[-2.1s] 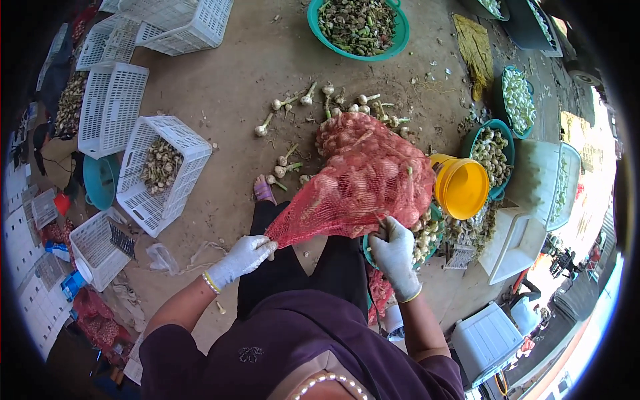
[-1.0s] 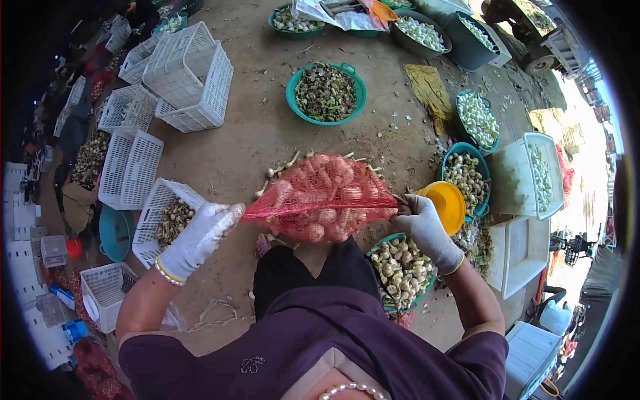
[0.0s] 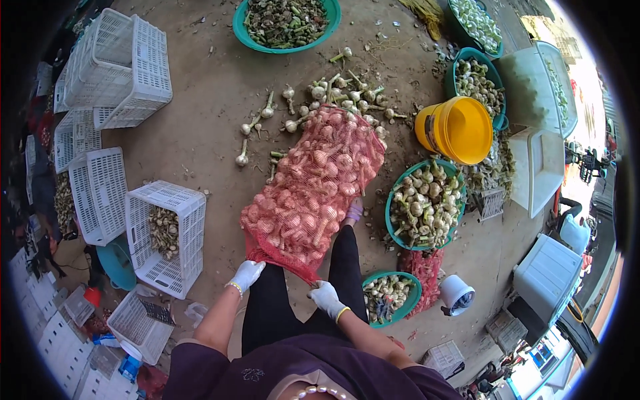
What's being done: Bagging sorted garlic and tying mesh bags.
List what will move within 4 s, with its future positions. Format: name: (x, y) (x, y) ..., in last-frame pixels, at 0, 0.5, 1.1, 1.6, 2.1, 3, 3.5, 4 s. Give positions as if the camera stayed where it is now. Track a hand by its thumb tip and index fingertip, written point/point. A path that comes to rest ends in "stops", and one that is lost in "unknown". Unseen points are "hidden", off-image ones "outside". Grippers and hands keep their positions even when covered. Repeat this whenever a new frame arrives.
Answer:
red mesh garlic bag: (312, 190) (357, 222) (332, 214) (315, 215) (391, 354) (328, 197) (464, 346) (354, 270)
small knife: (313, 285) (454, 228) (362, 298) (328, 284) (504, 326) (349, 276) (554, 290) (397, 333)
left hand: (265, 263)/(258, 271) (271, 212)/(266, 236) (264, 298)/(255, 299) (267, 272)/(260, 285) (200, 341)/(220, 327) (281, 268)/(271, 282) outside/(201, 355) (133, 294)/(157, 309)
right hand: (309, 292)/(309, 286) (433, 251)/(440, 245) (352, 306)/(353, 299) (320, 294)/(320, 285) (482, 334)/(489, 326) (339, 284)/(340, 272) (539, 307)/(548, 283) (383, 340)/(396, 345)

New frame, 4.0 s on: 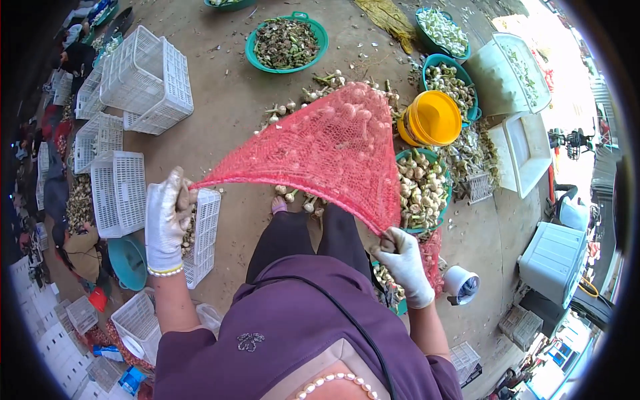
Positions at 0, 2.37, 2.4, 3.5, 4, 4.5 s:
red mesh garlic bag: (330, 150) (264, 101) (257, 114) (247, 322) (274, 383) outside
left hand: (175, 178)/(187, 200) (45, 261)/(46, 238) (54, 279)/(56, 260) (260, 373)/(265, 370) outside outside

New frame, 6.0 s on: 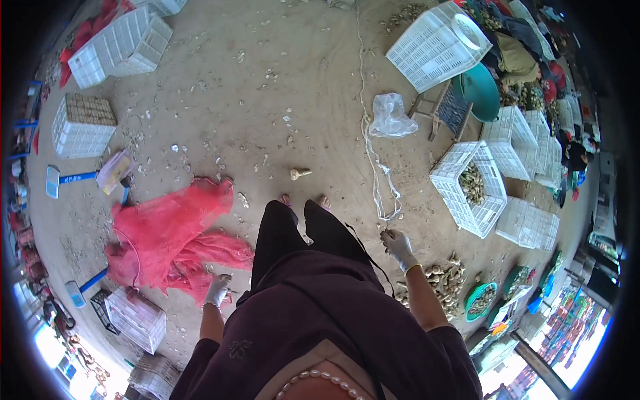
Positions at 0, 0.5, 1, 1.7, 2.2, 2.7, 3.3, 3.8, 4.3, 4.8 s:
left hand: (225, 276)/(226, 276) (214, 150)/(215, 150) (262, 142)/(262, 139) (342, 180)/(344, 176) (239, 122)/(239, 123) (233, 121)/(233, 122) (298, 71)/(296, 78) (285, 59)/(286, 64) outside (269, 32)/(269, 35)
right hand: (382, 232)/(381, 237) (356, 282)/(350, 285) (298, 311)/(291, 310) (277, 303)/(273, 301) (397, 265)/(391, 265) (406, 187)/(404, 190) (442, 103)/(439, 109) (418, 30)/(418, 33) (414, 28)/(415, 34) (404, 13)/(407, 18)

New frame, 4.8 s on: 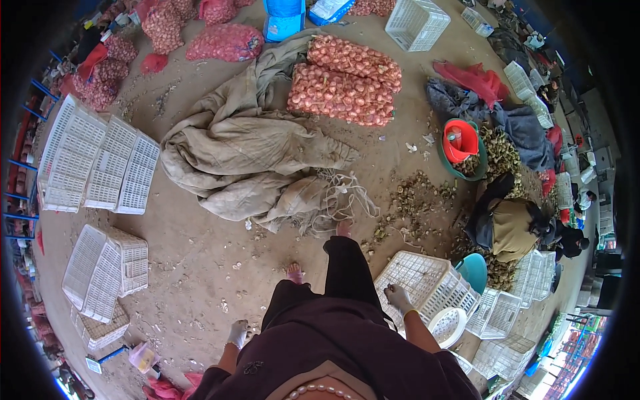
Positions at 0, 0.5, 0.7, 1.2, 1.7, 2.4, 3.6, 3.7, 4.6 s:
red mesh garlic bag with green tie: (340, 96) (340, 96) (340, 96) (340, 96) (340, 96) (348, 105) (348, 104) (356, 103) (354, 102)
small knife: hidden hidden hidden hidden (414, 135) (377, 131) (379, 124) (381, 125) (387, 120)
left hand: (246, 322)/(247, 322) (305, 181)/(303, 184) (341, 146)/(336, 145) (374, 99)/(368, 101) (370, 97)/(363, 97) (376, 115)/(378, 114) (380, 116)/(378, 114) (388, 116)/(386, 117) (385, 109)/(385, 110)
right hand: (383, 289)/(385, 292) (414, 251)/(412, 255) (429, 237)/(426, 241) (442, 190)/(440, 191) (412, 133)/(409, 135) (375, 127)/(377, 132) (383, 130)/(383, 129) (383, 130)/(383, 129) (392, 126)/(391, 125)

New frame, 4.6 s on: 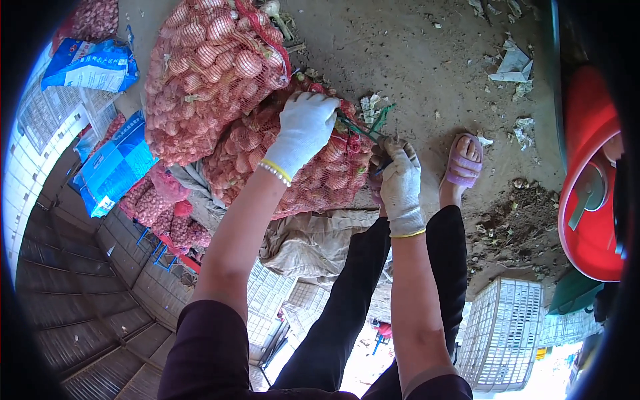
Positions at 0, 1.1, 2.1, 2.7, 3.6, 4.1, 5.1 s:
small knife: (368, 137) (371, 126) (386, 148) (392, 154) (400, 147) (407, 163) (448, 290)
left hand: (334, 111)/(336, 102) (297, 90)/(309, 75) (334, 100)/(337, 84) (349, 120)/(351, 107) (310, 184)/(302, 154) (365, 162)/(373, 139) (326, 174)/(325, 165)
right hand: (392, 143)/(388, 139) (376, 134)/(385, 130) (403, 139)/(403, 130) (409, 148)/(408, 140) (416, 159)/(426, 155) (423, 170)/(431, 167) (437, 290)/(441, 284)

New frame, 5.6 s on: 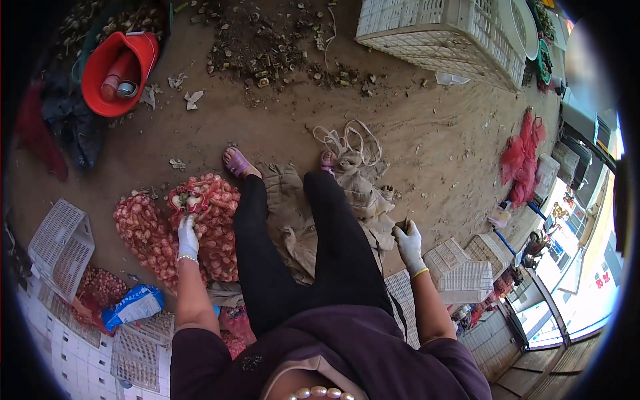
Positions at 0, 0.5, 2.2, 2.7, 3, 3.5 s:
red mesh garlic bag with green tie: (212, 225) (246, 217) (391, 211) (408, 174) (456, 153) (511, 113)
small knife: (406, 223) (448, 240) (515, 191) (553, 137) (548, 119) (553, 146)
left hand: (190, 215)/(192, 213) (248, 200)/(250, 199) (411, 207)/(405, 215) (426, 189)/(422, 193) (464, 162)/(460, 168) (515, 129)/(511, 135)
right hand: (394, 229)/(395, 228) (442, 245)/(442, 243) (513, 194)/(513, 195) (551, 139)/(552, 138) (548, 122)/(548, 120) (550, 154)/(549, 155)

